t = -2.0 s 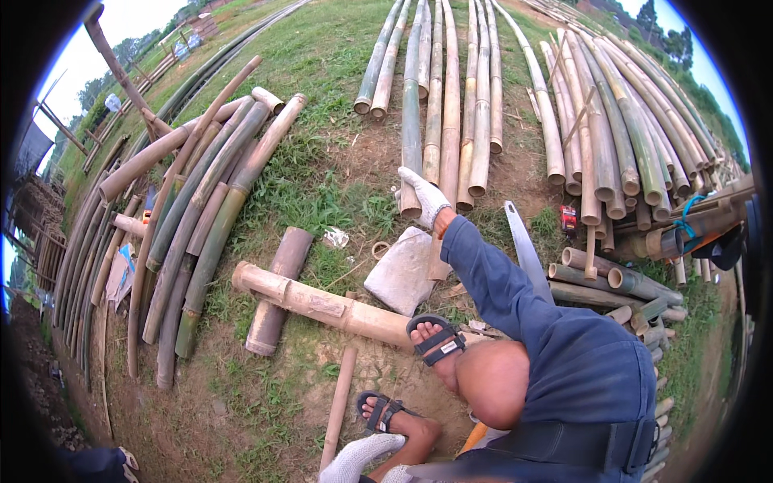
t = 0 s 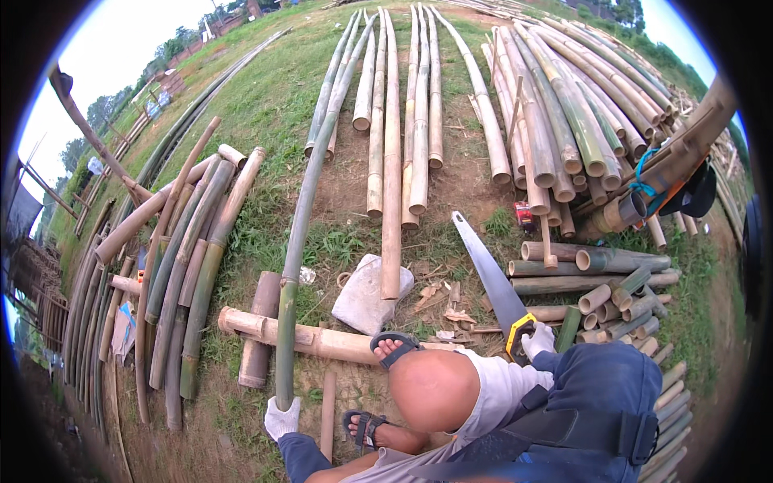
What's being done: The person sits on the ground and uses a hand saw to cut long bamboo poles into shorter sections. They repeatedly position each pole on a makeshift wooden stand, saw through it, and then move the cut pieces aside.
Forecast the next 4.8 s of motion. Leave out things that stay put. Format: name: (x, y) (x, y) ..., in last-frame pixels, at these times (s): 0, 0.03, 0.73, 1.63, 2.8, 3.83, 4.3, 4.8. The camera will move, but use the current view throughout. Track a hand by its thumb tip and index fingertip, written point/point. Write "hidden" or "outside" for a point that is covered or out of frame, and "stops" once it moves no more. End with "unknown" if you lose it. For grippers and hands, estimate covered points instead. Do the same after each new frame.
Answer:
long green bamboo pole: (303, 211) (302, 214) (296, 253) (294, 245) (282, 243) (294, 307) (284, 325) (287, 324)
hand saw with yellow and black handle: (498, 287) (498, 287) (485, 271) (480, 296) (423, 368) (512, 226) (444, 226) (278, 482)
left hand: (298, 400)/(280, 399) (298, 400)/(280, 399) (304, 391)/(283, 390) (301, 410)/(281, 405) (287, 374)/(270, 367) (306, 404)/(288, 397) (297, 439)/(278, 430) (293, 441)/(281, 438)
right hand: (524, 338)/(535, 326) (529, 336)/(541, 325) (521, 327)/(520, 319) (494, 358)/(498, 339) (365, 434)/(360, 426) (572, 288)/(558, 291) (583, 304)/(499, 290) (345, 434)/(331, 413)

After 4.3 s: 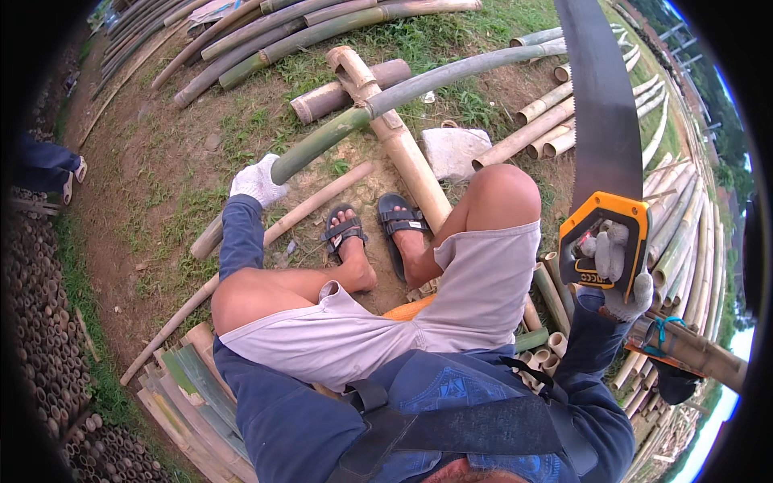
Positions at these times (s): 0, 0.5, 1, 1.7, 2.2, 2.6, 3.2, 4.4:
long green bamboo pole: (393, 97) (387, 102) (372, 110) (373, 109) (367, 115) (367, 113) (365, 111) (373, 107)
hand saw with yellow and black handle: (608, 163) (355, 145) (347, 175) (346, 183) (366, 206) (330, 161) stops
left hand: (286, 185)/(278, 164) (271, 188)/(265, 177) (273, 193)/(265, 180) (316, 164)/(306, 141) (314, 163)/(308, 142) (310, 162)/(300, 142) (301, 168)/(286, 157) (297, 174)/(283, 165)
right hand: (647, 281)/(613, 221) (386, 197)/(378, 176) (355, 203)/(351, 192) (371, 249)/(376, 215) (393, 265)/(394, 234) (348, 205)/(351, 180) (343, 189)/(347, 170) (345, 191)/(350, 168)

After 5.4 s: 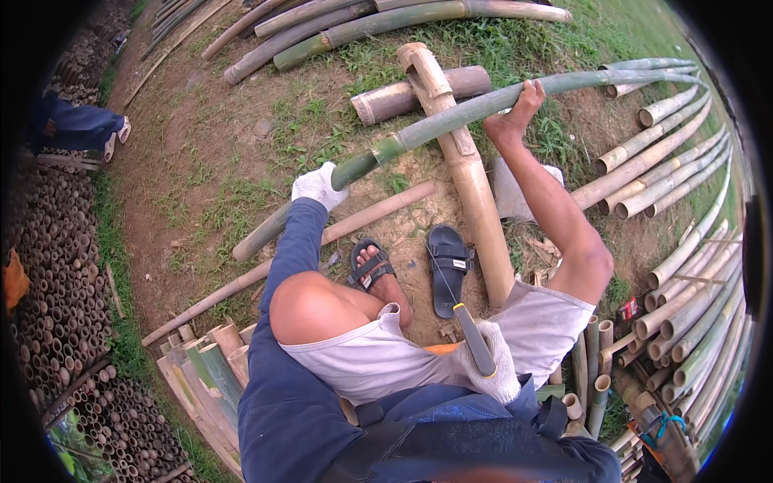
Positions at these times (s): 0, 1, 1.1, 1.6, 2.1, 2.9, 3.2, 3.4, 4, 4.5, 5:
long green bamboo pole: (441, 123) (436, 124) (431, 125) (439, 122) (441, 123) (435, 120) (441, 121) (445, 119) (442, 120) (475, 108) (475, 108)
hand saw with yellow and black handle: (453, 298) (375, 162) (384, 182) (373, 164) (419, 234) (383, 181) (447, 289) (412, 226) (426, 253) (395, 213) (411, 234)
short green bamboo section: hidden hidden hidden hidden hidden hidden hidden hidden hidden (300, 171) (360, 106)
left hand: (346, 181)/(334, 172) (344, 186)/(330, 173) (345, 186)/(330, 172) (344, 188)/(328, 172) (346, 184)/(331, 174) (341, 179)/(328, 170) (345, 186)/(334, 173) (345, 185)/(333, 172) (346, 186)/(333, 172) (310, 187)/(293, 174) (352, 37)/(345, 36)
right hand: (461, 347)/(470, 324) (377, 193)/(385, 171) (392, 220)/(400, 199) (376, 192)/(383, 173) (438, 291)/(444, 266) (393, 215)/(398, 195) (466, 353)/(472, 330) (427, 273)/(432, 248) (445, 310)/(451, 288) (415, 277)/(414, 257) (410, 222)/(438, 173)

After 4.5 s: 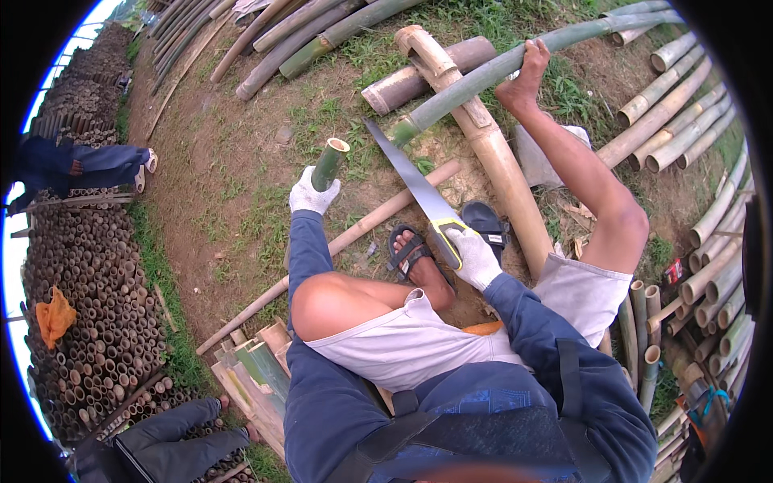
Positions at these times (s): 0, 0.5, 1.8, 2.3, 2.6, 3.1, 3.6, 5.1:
long green bamboo pole: (483, 78) (483, 78) (638, 51) (606, 49) (579, 49) (565, 45) (585, 33) (582, 35)
short green bamboo section: (325, 169) (350, 99) (597, 407) (632, 426) (627, 437) stops
left hand: (337, 183)/(320, 174) (325, 38)/(321, 39) (450, 131)/(448, 117) (413, 137)/(411, 121) (395, 152)/(390, 136) (434, 146)/(430, 100) (460, 131)/(451, 117) (452, 122)/(438, 99)
right hand: (453, 257)/(450, 237) (431, 202)/(451, 149) (578, 422)/(576, 411) (637, 413)/(634, 423) (579, 302)/(591, 295) (510, 276)/(562, 212) (503, 215)/(500, 197) (504, 212)/(501, 198)

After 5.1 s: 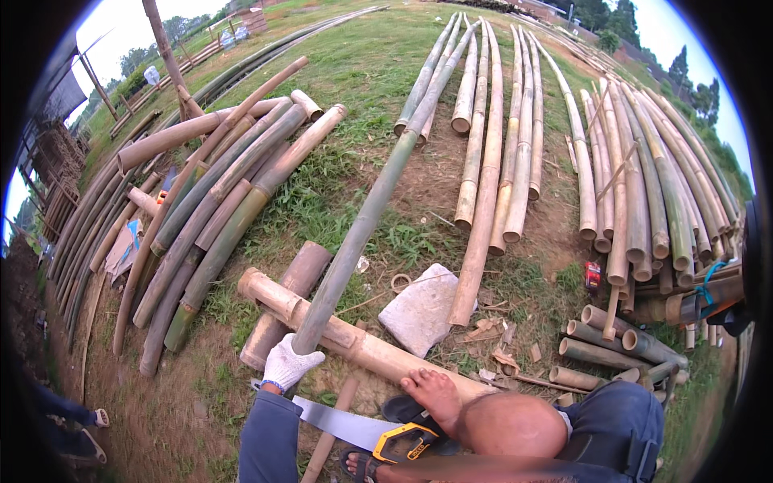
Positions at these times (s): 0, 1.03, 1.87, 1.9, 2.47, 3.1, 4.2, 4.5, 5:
long green bamboo pole: (380, 193) (256, 406) (257, 458) stops
thin tan bamboo stick: (322, 449) (322, 449) outside outside outside outside outside outside outside
left hand: (325, 355)/(303, 336) outside outside outside outside outside outside outside (276, 458)/(232, 452)
right hand: (418, 389)/(407, 380) (420, 376)/(419, 371) (414, 372)/(411, 357) (415, 375)/(406, 362) (413, 412)/(392, 412) (416, 421)/(399, 416) (317, 412)/(285, 422) (294, 406)/(260, 419) (290, 386)/(258, 397)

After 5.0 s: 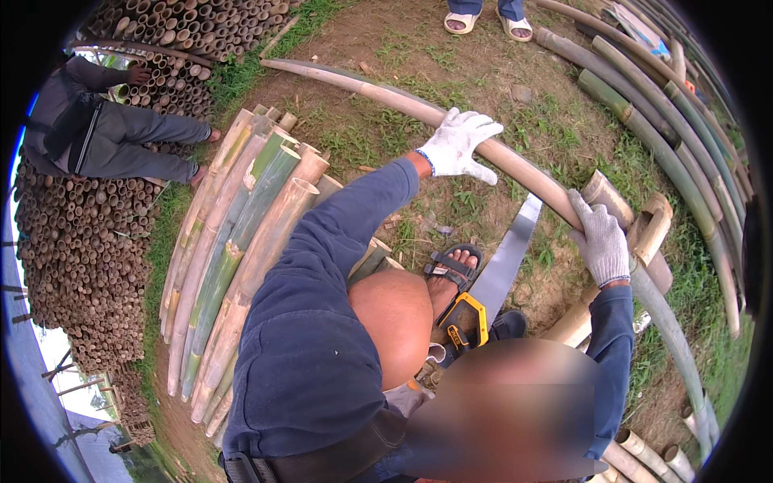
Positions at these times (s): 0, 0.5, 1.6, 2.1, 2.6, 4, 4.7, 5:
hand saw with yellow and black handle: (498, 275) (498, 275) (498, 275) (502, 269) (494, 274) (579, 416) (595, 281) (596, 280)
thin tan bamboo stick: (435, 117) (434, 114) (412, 102) (441, 115) (474, 131) (446, 117) (449, 120) (439, 114)
left hand: (491, 179)/(497, 127) (508, 177)/(522, 155) (514, 180)/(527, 159) (509, 175)/(521, 153) (501, 168)/(517, 144) (508, 174)/(523, 150) (506, 176)/(521, 154) (508, 166)/(528, 147)
right hand: (580, 232)/(576, 192) (583, 227)/(584, 186) (559, 376)/(567, 337) (462, 317)/(475, 306) (449, 309)/(454, 303) (498, 482)/(531, 472) (543, 321)/(566, 322) (560, 335)/(570, 334)

